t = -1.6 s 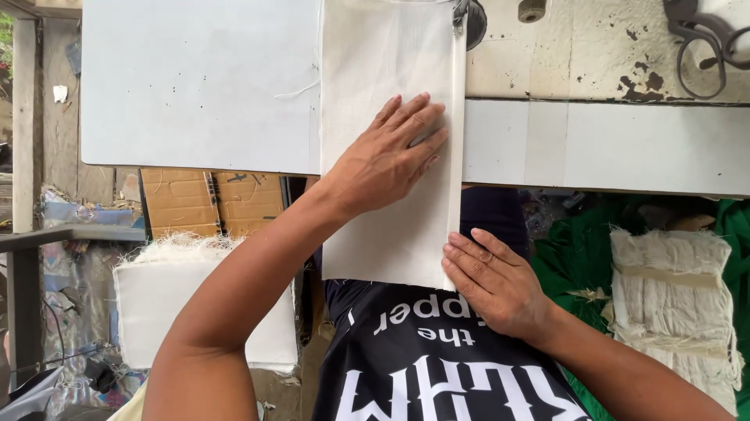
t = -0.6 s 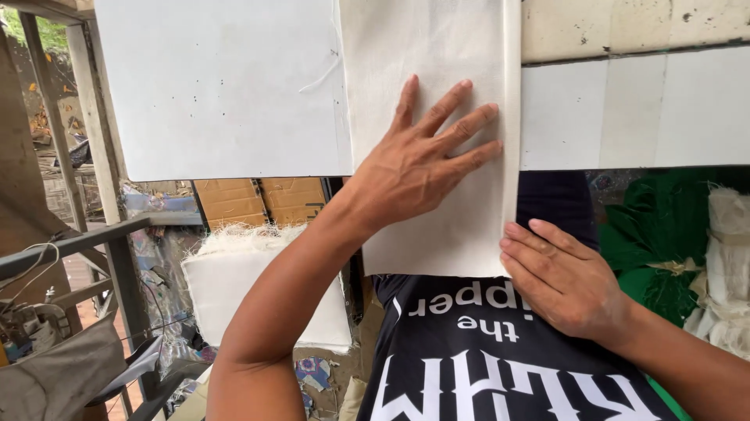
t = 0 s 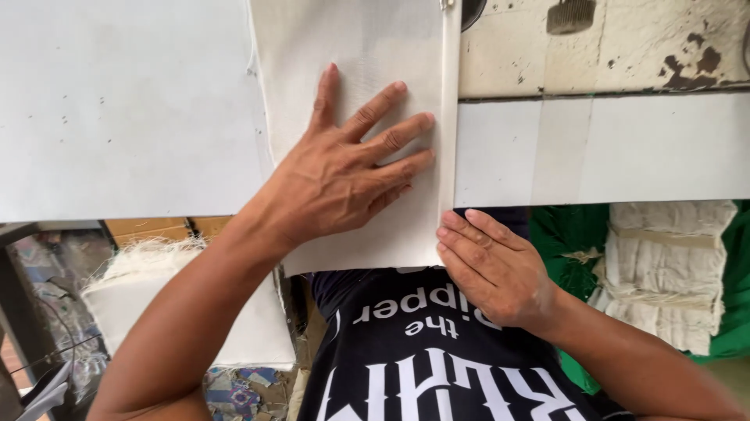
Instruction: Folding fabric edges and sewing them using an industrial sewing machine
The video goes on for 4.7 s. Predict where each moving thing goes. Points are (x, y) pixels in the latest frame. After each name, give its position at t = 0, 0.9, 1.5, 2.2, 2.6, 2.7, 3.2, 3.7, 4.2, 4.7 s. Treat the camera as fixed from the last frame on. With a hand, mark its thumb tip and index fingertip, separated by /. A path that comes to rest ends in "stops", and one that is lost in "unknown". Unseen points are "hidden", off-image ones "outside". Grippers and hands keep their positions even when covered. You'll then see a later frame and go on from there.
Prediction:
white fabric panel: (357, 105) (344, 12) outside outside stops
white fabric panel: (187, 322) (187, 322) (187, 322) (187, 322) (182, 315) (182, 313) (135, 369) (231, 157) (135, 84) (151, 95)
left hand: (410, 190)/(433, 157) outside (400, 47)/(425, 36) (190, 293)/(168, 295) (263, 308)/(243, 306) (257, 306)/(244, 305) (128, 360)/(125, 350) (219, 134)/(187, 105) (219, 144)/(185, 121) (268, 191)/(239, 139)
right hand: (449, 254)/(438, 249) (439, 63)/(437, 63) (429, 110)/(444, 34) (470, 35)/(471, 2) (481, 33)/outside (482, 32)/outside (482, 26)/outside (471, 43)/(475, 1) (351, 96)/(345, 71) (252, 23)/outside

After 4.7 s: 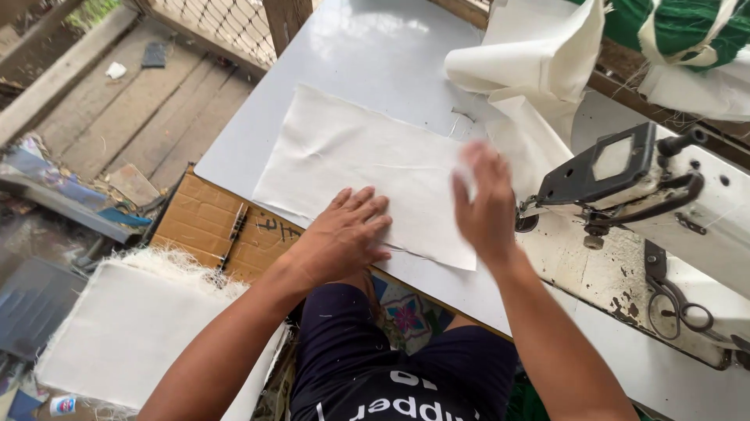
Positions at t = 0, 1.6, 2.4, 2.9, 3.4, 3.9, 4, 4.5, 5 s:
white fabric panel: (533, 134) (502, 145) (508, 149) stops
white fabric panel: (369, 175) (519, 161) (480, 168) (398, 196) (402, 206) (406, 206) (409, 207) (413, 208) (429, 210)
white fabric panel: (521, 64) (560, 44) (578, 44) hidden hidden hidden hidden hidden hidden
left hand: (391, 254)/(389, 219) (556, 102)/(551, 86) (524, 82)/(524, 72) (374, 262)/(378, 246) (371, 257)/(363, 255) (453, 294)/(457, 287) (458, 294)/(458, 285) (463, 291)/(457, 287) (463, 288)/(453, 282)
right hand: (454, 179)/(461, 157) (452, 237)/(440, 220) (462, 239)/(453, 230) (440, 280)/(450, 250) (464, 302)/(465, 297) (471, 287)/(474, 288) (478, 290)/(480, 281) (483, 300)/(483, 293) (485, 295)/(487, 295)

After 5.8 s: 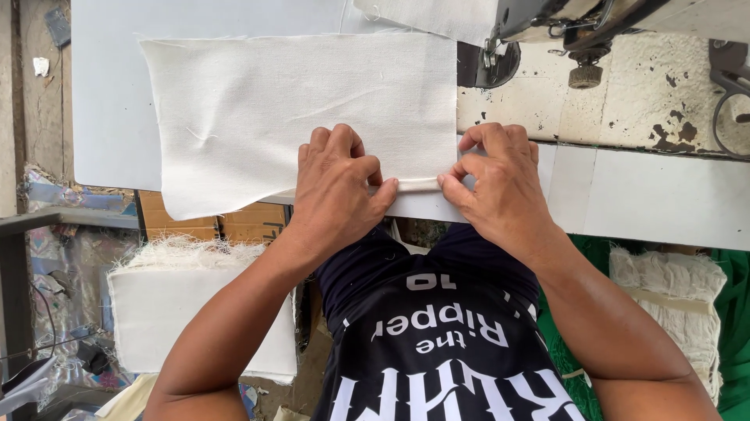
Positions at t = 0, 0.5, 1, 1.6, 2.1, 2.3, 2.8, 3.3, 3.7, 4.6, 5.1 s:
white fabric panel: (305, 117) (303, 119) (376, 177) (404, 147) (398, 139) (397, 145) (398, 151) (370, 84) (304, 104) (265, 100) (278, 96)
left hand: (392, 184)/(371, 190) (396, 184)/(414, 186) (470, 186)/(475, 141) (477, 126)/(488, 93) (482, 106)/(486, 78) (477, 134)/(467, 96) (438, 206)/(411, 159) (294, 153)/(276, 119) (254, 169)/(250, 151) (237, 193)/(231, 195) (259, 183)/(247, 193)
right hand: (443, 177)/(462, 188) (445, 178)/(467, 161) (482, 117)/(536, 81) (493, 130)/(491, 103) (498, 131)/(489, 93) (489, 130)/(485, 100) (486, 134)/(479, 111) (346, 159)/(348, 125) (283, 174)/(271, 168) (275, 176)/(277, 176) (270, 173)/(285, 173)

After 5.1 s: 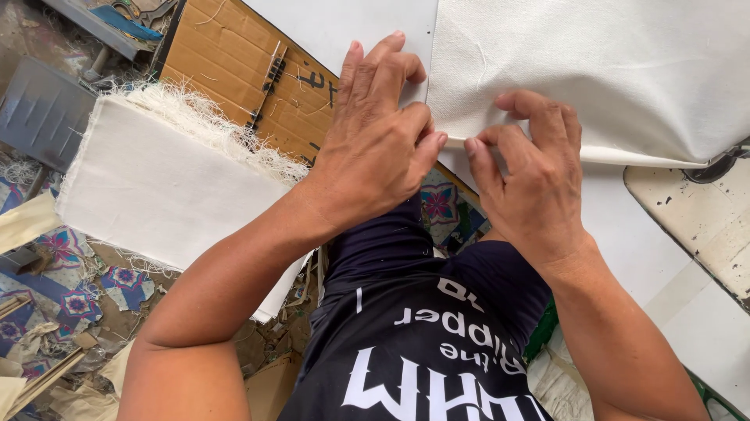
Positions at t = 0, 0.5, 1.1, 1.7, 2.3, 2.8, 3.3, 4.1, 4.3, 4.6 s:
white fabric panel: (574, 68) (575, 68) (564, 77) (520, 199) (538, 213) (510, 220) (528, 195) (585, 99) (571, 96) (584, 76)
left hand: (445, 136)/(417, 135) (450, 133)/(414, 115) (417, 178)/(430, 172) (666, 198)/(662, 204) (573, 318)/(585, 320) (545, 280)/(574, 285) (566, 282)/(596, 266) (670, 158)/(716, 149) (685, 132)/(733, 123) unknown
right hand: (472, 136)/(484, 145) (471, 131)/(474, 130) (442, 182)/(446, 174) (555, 402)/(543, 387) (554, 407)/(538, 385) (546, 394)/(534, 381) (557, 357)/(545, 349) (660, 243)/(647, 242) (658, 207)/(663, 206) (652, 203)/(677, 185)

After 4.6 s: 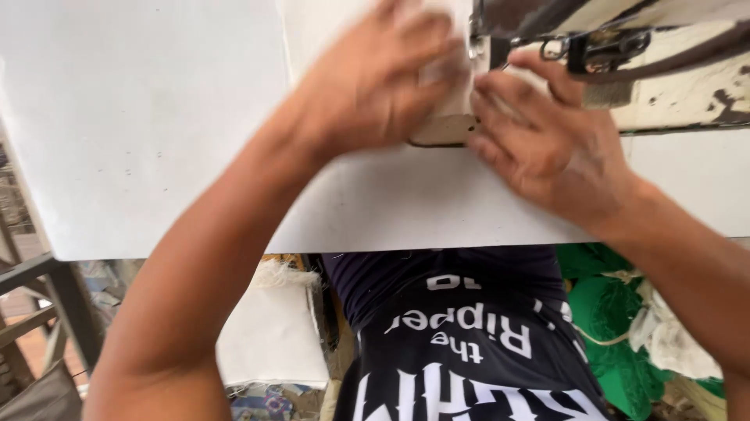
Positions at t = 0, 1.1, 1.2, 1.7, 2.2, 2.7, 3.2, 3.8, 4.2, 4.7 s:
white fabric panel: (369, 35) hidden hidden hidden (363, 20) stops
white fabric panel: (267, 333) (267, 333) (229, 327) (227, 328) (120, 373) (213, 196) (219, 164) (228, 164) (231, 155) (234, 164)

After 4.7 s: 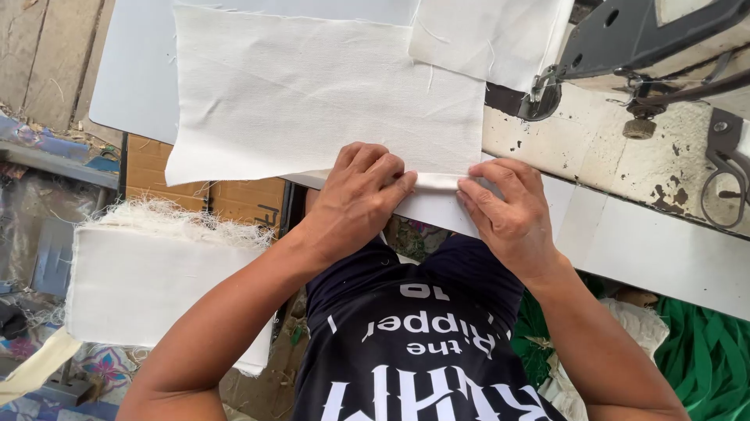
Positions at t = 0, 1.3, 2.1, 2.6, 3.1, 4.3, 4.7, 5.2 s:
white fabric panel: (328, 99) (348, 91) (342, 97) (342, 102) (343, 140) (457, 162) (455, 162) (448, 161)
left hand: (411, 183)/(407, 178) (371, 176)/(374, 172) (362, 172)/(339, 174) (361, 173)/(337, 182) (376, 205)/(354, 218) (504, 200)/(491, 192) (494, 186)/(521, 148) (493, 179)/(513, 143)
right hand: (460, 188)/(462, 181) (467, 185)/(470, 187) (474, 177)/(488, 187) (470, 172)/(491, 187) (480, 178)/(496, 190) (517, 175)/(524, 148) (519, 161)/(532, 132) (516, 153)/(526, 125)

